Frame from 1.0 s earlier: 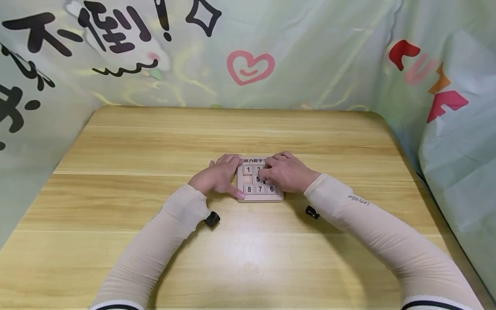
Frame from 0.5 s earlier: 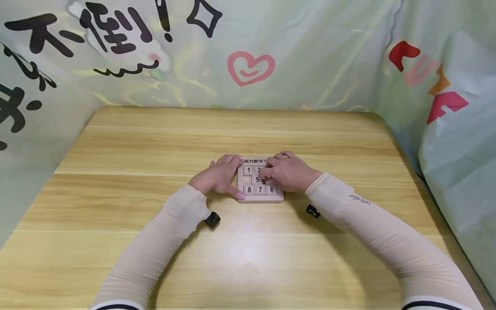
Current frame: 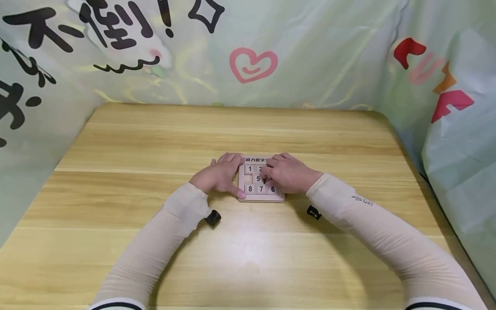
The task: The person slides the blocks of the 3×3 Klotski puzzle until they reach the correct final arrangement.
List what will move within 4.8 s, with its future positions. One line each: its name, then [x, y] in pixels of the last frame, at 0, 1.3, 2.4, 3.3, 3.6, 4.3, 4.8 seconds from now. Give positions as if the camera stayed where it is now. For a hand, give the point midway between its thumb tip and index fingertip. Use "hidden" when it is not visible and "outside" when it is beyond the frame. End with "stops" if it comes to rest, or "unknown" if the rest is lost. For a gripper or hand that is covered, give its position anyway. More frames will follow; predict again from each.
right hand: [270, 183] [265, 180] [252, 182] [254, 181] [252, 183] [251, 182] [258, 182]

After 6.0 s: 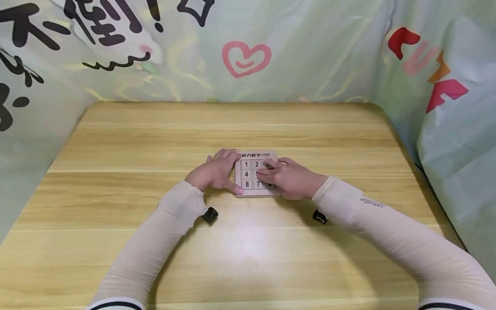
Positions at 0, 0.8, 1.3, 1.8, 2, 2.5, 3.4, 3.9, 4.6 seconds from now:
wooden number 6 tile: [270, 183] [268, 174] stops
wooden number 7 tile: [258, 183] [258, 183] [258, 184] [269, 184] hidden hidden [270, 184] stops
wooden number 8 tile: [246, 183] [246, 183] [246, 183] [246, 183] [247, 184] [258, 184] stops
right hand: [270, 183] [275, 182] [269, 190] [277, 187] [263, 191] [268, 194] [273, 194] stops

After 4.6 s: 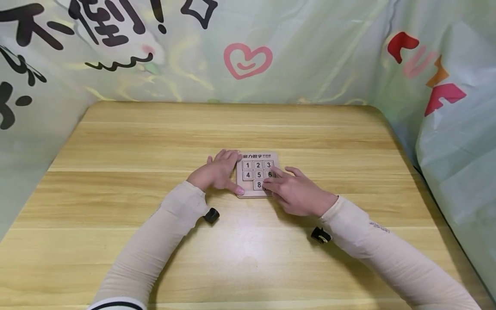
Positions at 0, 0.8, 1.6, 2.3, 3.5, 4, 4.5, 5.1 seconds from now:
wooden number 4 tile: [248, 175] [248, 175] [248, 175] [248, 175] [248, 180] [248, 185] stops
wooden number 5 tile: [259, 175] [259, 175] [259, 175] [259, 175] hidden [249, 175] stops
right hand: [272, 191] [275, 195] [273, 194] [267, 191] [257, 190] [259, 187] [271, 186] [275, 184]

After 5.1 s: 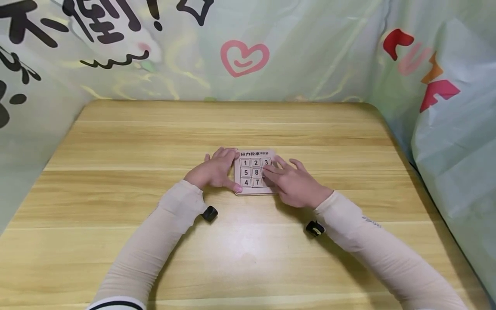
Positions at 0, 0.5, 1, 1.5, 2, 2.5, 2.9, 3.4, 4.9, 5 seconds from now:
wooden number 4 tile: [246, 183] [246, 183] [246, 183] [258, 182] hidden hidden hidden hidden [246, 172] [246, 173]
wooden number 5 tile: [246, 172] [246, 172] [246, 172] [246, 172] [247, 182] [246, 183] [246, 183] hidden hidden hidden
wooden number 7 tile: [257, 183] [257, 183] [258, 175] [257, 173] [252, 173] [246, 172] [246, 173] [246, 176] [247, 183] [247, 183]
wooden number 8 tile: [257, 172] [258, 173] [263, 172] [268, 172] stops
right hand: [272, 181] [271, 180] [270, 185] [269, 189] [260, 190] [258, 188] [261, 186] [259, 186] [257, 185] [260, 187]

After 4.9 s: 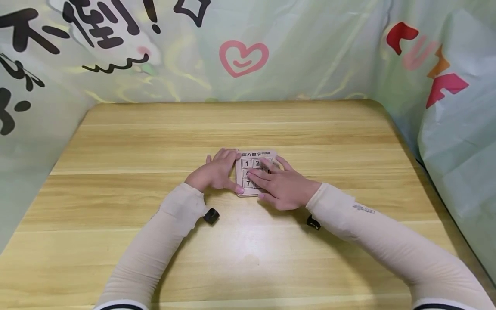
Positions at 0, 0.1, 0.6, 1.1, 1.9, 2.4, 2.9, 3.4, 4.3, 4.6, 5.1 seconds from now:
wooden number 5 tile: hidden hidden [258, 172] [259, 173] [259, 173] [259, 173] [269, 173] stops
wooden number 6 tile: hidden hidden hidden hidden hidden [260, 184] [260, 184] [259, 175] stops
wooden number 8 tile: [269, 172] [269, 172] [269, 172] [269, 172] [269, 172] [270, 181] stops
right hand: [258, 185] [261, 188] [270, 177] [267, 186] unknown

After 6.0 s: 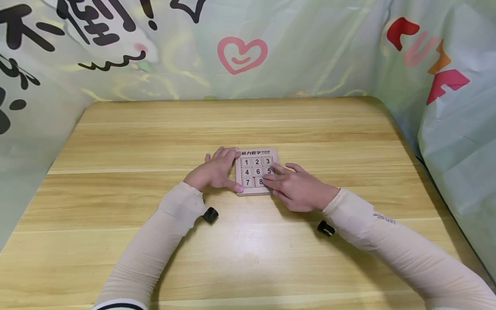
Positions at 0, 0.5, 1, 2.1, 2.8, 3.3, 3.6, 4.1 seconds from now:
wooden number 5 tile: [269, 171] [269, 171] [269, 171] [270, 181] [270, 182] [270, 182] [269, 181] [259, 181]
wooden number 6 tile: [258, 171] [258, 171] [258, 171] [258, 171] [268, 171] stops
wooden number 8 tile: [260, 182] [259, 182] [259, 182] [259, 182] [259, 182] [258, 171] stops
right hand: [272, 188] [274, 184] [271, 189] [278, 187] [279, 182] [271, 180] [278, 186] [276, 181]

